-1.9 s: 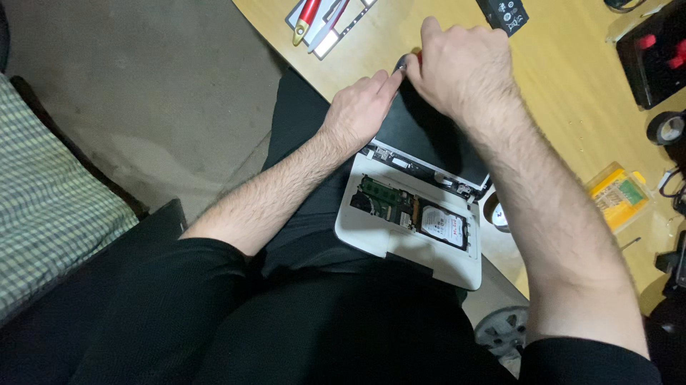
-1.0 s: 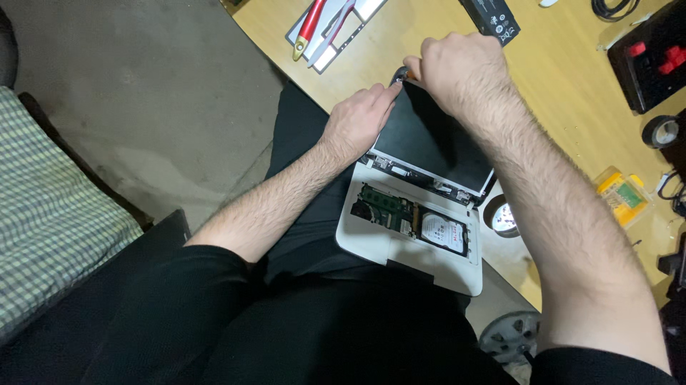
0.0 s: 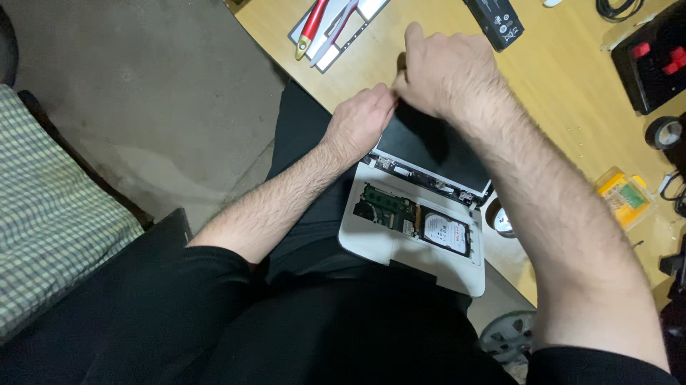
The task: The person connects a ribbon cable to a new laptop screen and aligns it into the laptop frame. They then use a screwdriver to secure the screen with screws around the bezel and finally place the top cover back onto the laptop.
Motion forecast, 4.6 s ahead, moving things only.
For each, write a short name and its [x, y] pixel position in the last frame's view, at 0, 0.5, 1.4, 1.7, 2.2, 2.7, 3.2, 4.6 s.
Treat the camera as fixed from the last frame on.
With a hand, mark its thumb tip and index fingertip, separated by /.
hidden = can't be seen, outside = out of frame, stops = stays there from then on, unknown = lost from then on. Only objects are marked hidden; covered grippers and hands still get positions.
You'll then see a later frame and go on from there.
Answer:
orange-handled bit screwdriver: [415, 72] [414, 74] hidden hidden hidden hidden [577, 190] [559, 253]
left hand: [400, 107]/[391, 105] [402, 107]/[406, 87] [402, 107]/[405, 90] [402, 107]/[401, 96] [401, 108]/[405, 89] [401, 107]/[403, 97] [371, 154]/[377, 130] [377, 150]/[387, 124]
right hand: [402, 70]/[423, 59] [417, 67]/[420, 66] [401, 58]/[437, 79] [412, 64]/[435, 64] [408, 72]/[424, 78] [408, 69]/[425, 67] [584, 193]/[581, 191] [552, 249]/[567, 254]

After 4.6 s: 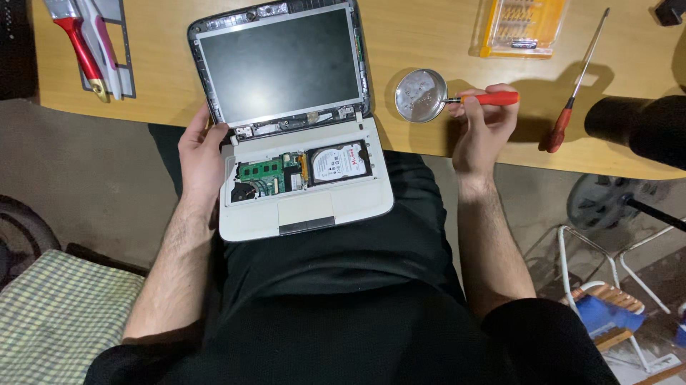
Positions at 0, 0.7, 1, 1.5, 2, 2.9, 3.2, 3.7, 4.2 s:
orange-handled bit screwdriver: [480, 98] [447, 101] [442, 99] [445, 98] [466, 89] [211, 82] [212, 84] [208, 87] [196, 97]
right hand: [469, 99]/[490, 94] [431, 101]/[453, 99] [427, 100]/[449, 95] [428, 99]/[452, 95] [454, 89]/[471, 90] [207, 103]/[203, 67] [210, 107]/[206, 73] [205, 108]/[200, 74] [198, 116]/[185, 85]

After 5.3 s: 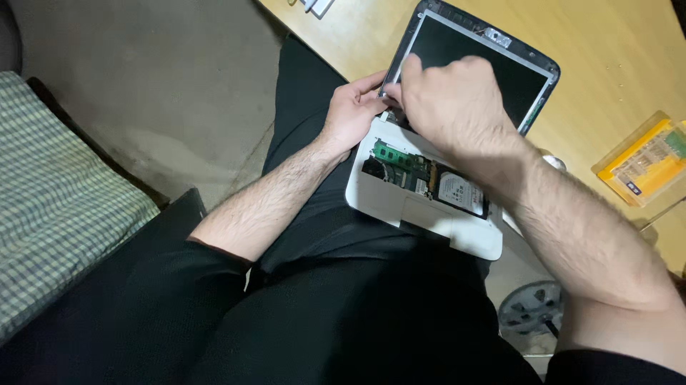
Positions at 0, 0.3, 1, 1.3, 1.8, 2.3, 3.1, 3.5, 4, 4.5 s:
small white open laptop: [445, 136] [446, 136] [445, 137] [446, 135] [446, 136] [445, 131] [429, 132] [421, 130] [416, 129] [414, 130]
orange-handled bit screwdriver: hidden hidden [396, 95] [399, 93] hidden hidden [625, 222] [592, 214] [595, 213] [574, 208]
left hand: [390, 106]/[388, 76] [390, 106]/[390, 75] [390, 110]/[396, 73] [388, 110]/[396, 74] [385, 115]/[395, 108] [390, 111]/[401, 77] [391, 101]/[402, 78] [389, 102]/[400, 78] [385, 101]/[384, 69] [381, 98]/[380, 73]
right hand: [386, 94]/[428, 93] [384, 92]/[426, 94] [396, 100]/[411, 91] [391, 101]/[413, 82] [399, 92]/[411, 87] [401, 88]/[408, 79] [652, 226]/[633, 219] [587, 210]/[597, 214] [585, 206]/[603, 215] [556, 203]/[578, 209]

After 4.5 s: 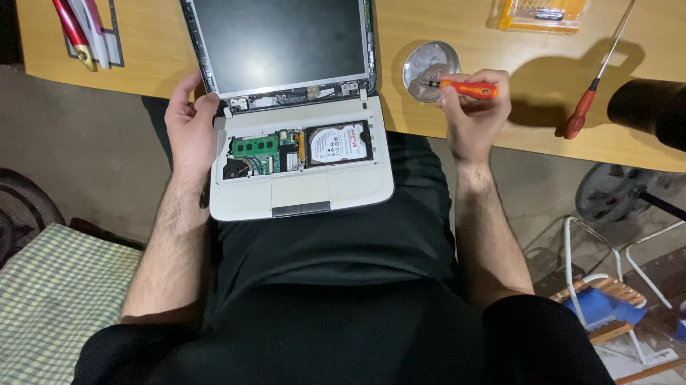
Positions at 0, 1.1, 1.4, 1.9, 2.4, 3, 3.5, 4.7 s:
orange-handled bit screwdriver: [463, 88] [470, 85] [403, 117] [385, 120] [387, 146] [380, 184] [380, 185] [408, 79]
left hand: [211, 100]/[200, 76] [286, 119]/[282, 107] [347, 148]/[340, 120] [327, 146]/[334, 144] [319, 150]/[315, 128] [325, 176]/[313, 136] [327, 174]/[316, 143] [356, 162]/[346, 107]
right hand: [445, 93]/[465, 86] [466, 79]/[478, 98] [400, 110]/[413, 121] [381, 120]/[386, 118] [372, 144]/[403, 135] [352, 187]/[400, 182] [350, 189]/[401, 184] [394, 79]/[418, 69]

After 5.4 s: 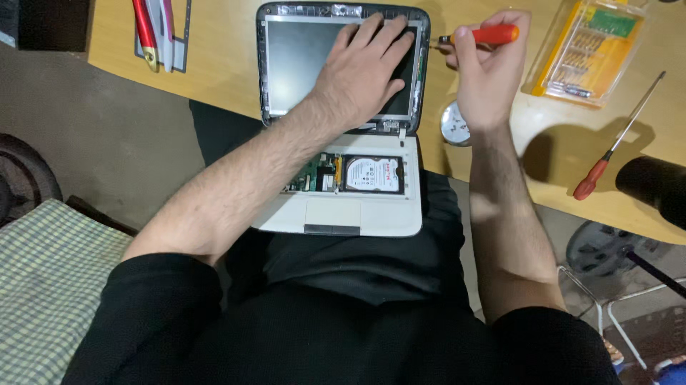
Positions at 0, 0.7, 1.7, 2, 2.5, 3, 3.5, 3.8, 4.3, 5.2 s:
orange-handled bit screwdriver: [477, 36] [473, 12] [462, 12] [453, 4] hidden hidden hidden hidden [443, 19] hidden
left hand: [400, 88]/[411, 37] [407, 86]/[415, 32] [405, 86]/[424, 31] [405, 85]/[424, 34] [406, 82]/[420, 40] [410, 87]/[421, 35] [408, 85]/[420, 37] [408, 87]/[421, 38] [408, 86]/[425, 34] [410, 85]/[424, 33]
right hand: [465, 34]/[486, 30] [460, 9]/[478, 3] [447, 21]/[452, 15] [447, 4]/[457, 0] [474, 22]/[463, 16] [436, 19]/[464, 7] [431, 15]/[464, 20] [449, 26]/[457, 28] [451, 10]/[458, 8] [442, 17]/[456, 11]

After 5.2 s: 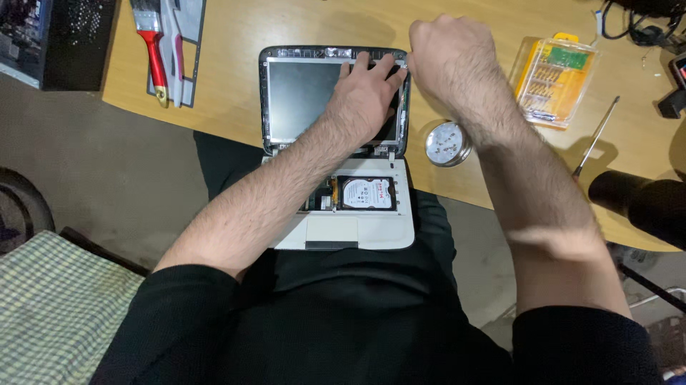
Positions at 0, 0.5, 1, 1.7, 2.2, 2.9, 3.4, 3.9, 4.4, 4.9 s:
orange-handled bit screwdriver: hidden hidden hidden [466, 85] [461, 68] [463, 77] stops
left hand: [394, 114]/[404, 71] [391, 113]/[404, 71] [394, 114]/[406, 69] [244, 148]/[245, 140] [269, 147]/[271, 127] [269, 149]/[268, 128] [268, 150]/[267, 129] [269, 152]/[268, 122] [262, 137]/[261, 112] [257, 174]/[259, 138]
right hand: [418, 58]/[430, 53] [421, 55]/[428, 53] [414, 55]/[430, 51] [467, 96]/[473, 92] [450, 104]/[448, 95] [404, 131]/[413, 106] [405, 132]/[413, 106] [404, 127]/[412, 101] [399, 136]/[406, 120] [362, 191]/[390, 148]

